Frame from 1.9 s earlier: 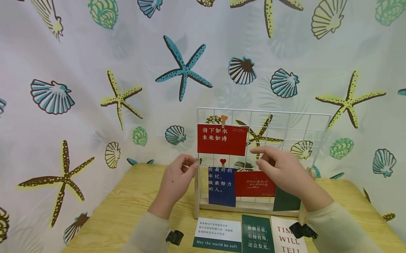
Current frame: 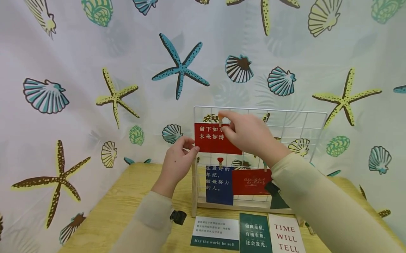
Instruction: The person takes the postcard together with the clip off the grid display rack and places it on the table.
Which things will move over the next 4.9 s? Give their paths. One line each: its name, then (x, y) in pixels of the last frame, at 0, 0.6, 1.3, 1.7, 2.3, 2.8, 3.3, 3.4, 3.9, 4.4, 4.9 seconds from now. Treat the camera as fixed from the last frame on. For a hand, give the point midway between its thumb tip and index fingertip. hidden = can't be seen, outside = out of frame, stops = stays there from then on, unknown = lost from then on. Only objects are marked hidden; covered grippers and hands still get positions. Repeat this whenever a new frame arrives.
red postcard with white Chinese characters: (219, 138) (219, 140) (220, 139) (219, 139) (219, 139) (219, 140) (218, 140) (218, 140) (218, 144) (217, 147) (217, 157)
orange heart wooden clip: (221, 119) (221, 119) (221, 119) (221, 119) (221, 121) (221, 122) (223, 122) (224, 123) (226, 128) (232, 134) (244, 144)
left hand: (188, 143) (187, 141) (188, 141) (188, 142) (188, 142) (188, 143) (187, 143) (187, 143) (186, 145) (185, 148) (185, 158)
right hand: (208, 122) (208, 122) (207, 120) (207, 119) (207, 120) (208, 122) (211, 120) (212, 120) (214, 124) (219, 130) (231, 139)

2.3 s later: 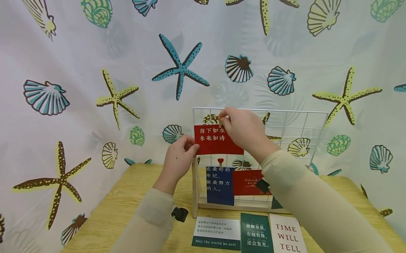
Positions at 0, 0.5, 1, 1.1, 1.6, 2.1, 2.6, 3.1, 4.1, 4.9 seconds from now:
red postcard with white Chinese characters: (219, 139) (219, 140) (219, 140) (219, 140) (219, 144) (218, 147) (218, 157) (217, 168) (230, 207) (230, 221)
orange heart wooden clip: (221, 121) (221, 122) (223, 122) (224, 123) (226, 128) (232, 134) (245, 144) (261, 159) (296, 188) (309, 200)
left hand: (188, 142) (188, 143) (188, 144) (187, 143) (187, 146) (185, 149) (185, 158) (184, 168) (194, 201) (193, 212)
right hand: (207, 120) (208, 122) (211, 120) (212, 120) (215, 124) (220, 130) (231, 139) (245, 152) (277, 177) (289, 189)

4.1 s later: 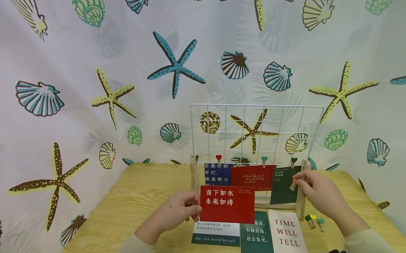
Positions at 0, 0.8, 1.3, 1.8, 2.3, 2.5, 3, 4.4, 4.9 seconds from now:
red postcard with white Chinese characters: (227, 204) (228, 218) (226, 228) (224, 238) (222, 243) (222, 244) (221, 246) hidden hidden
orange heart wooden clip: (294, 184) (307, 195) (311, 201) (313, 207) (316, 211) (317, 213) (319, 216) (327, 223) (329, 225)
left hand: (192, 199) (192, 210) (190, 217) (189, 228) (187, 232) (186, 234) (183, 238) unknown
right hand: (274, 173) (287, 185) (290, 190) (292, 195) (294, 199) (294, 200) (296, 202) (301, 209) (304, 209)

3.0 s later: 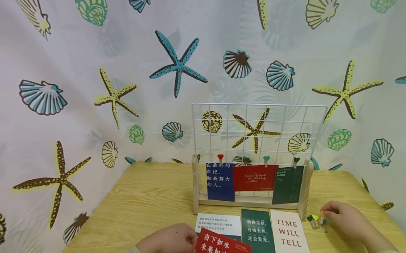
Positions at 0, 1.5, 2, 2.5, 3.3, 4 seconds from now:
orange heart wooden clip: (322, 216) (330, 224) stops
right hand: (298, 202) (304, 210) (306, 210) (304, 208) (299, 200) (296, 194)

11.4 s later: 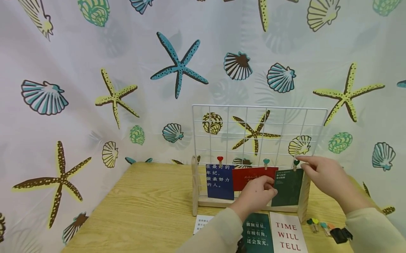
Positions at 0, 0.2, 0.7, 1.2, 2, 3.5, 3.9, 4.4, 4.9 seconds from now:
dark green postcard with small text: (287, 187) (287, 187) (288, 189) (287, 189) (286, 189) (288, 193) (286, 196) (285, 199) (281, 203)
dark green heart wooden clip: (296, 164) (296, 164) (296, 165) (296, 165) (295, 165) (296, 167) (298, 167) (299, 170) (301, 172)
left hand: (259, 180) (260, 180) (262, 180) (260, 177) (259, 177) (258, 179) (255, 180) (255, 183) (251, 185)

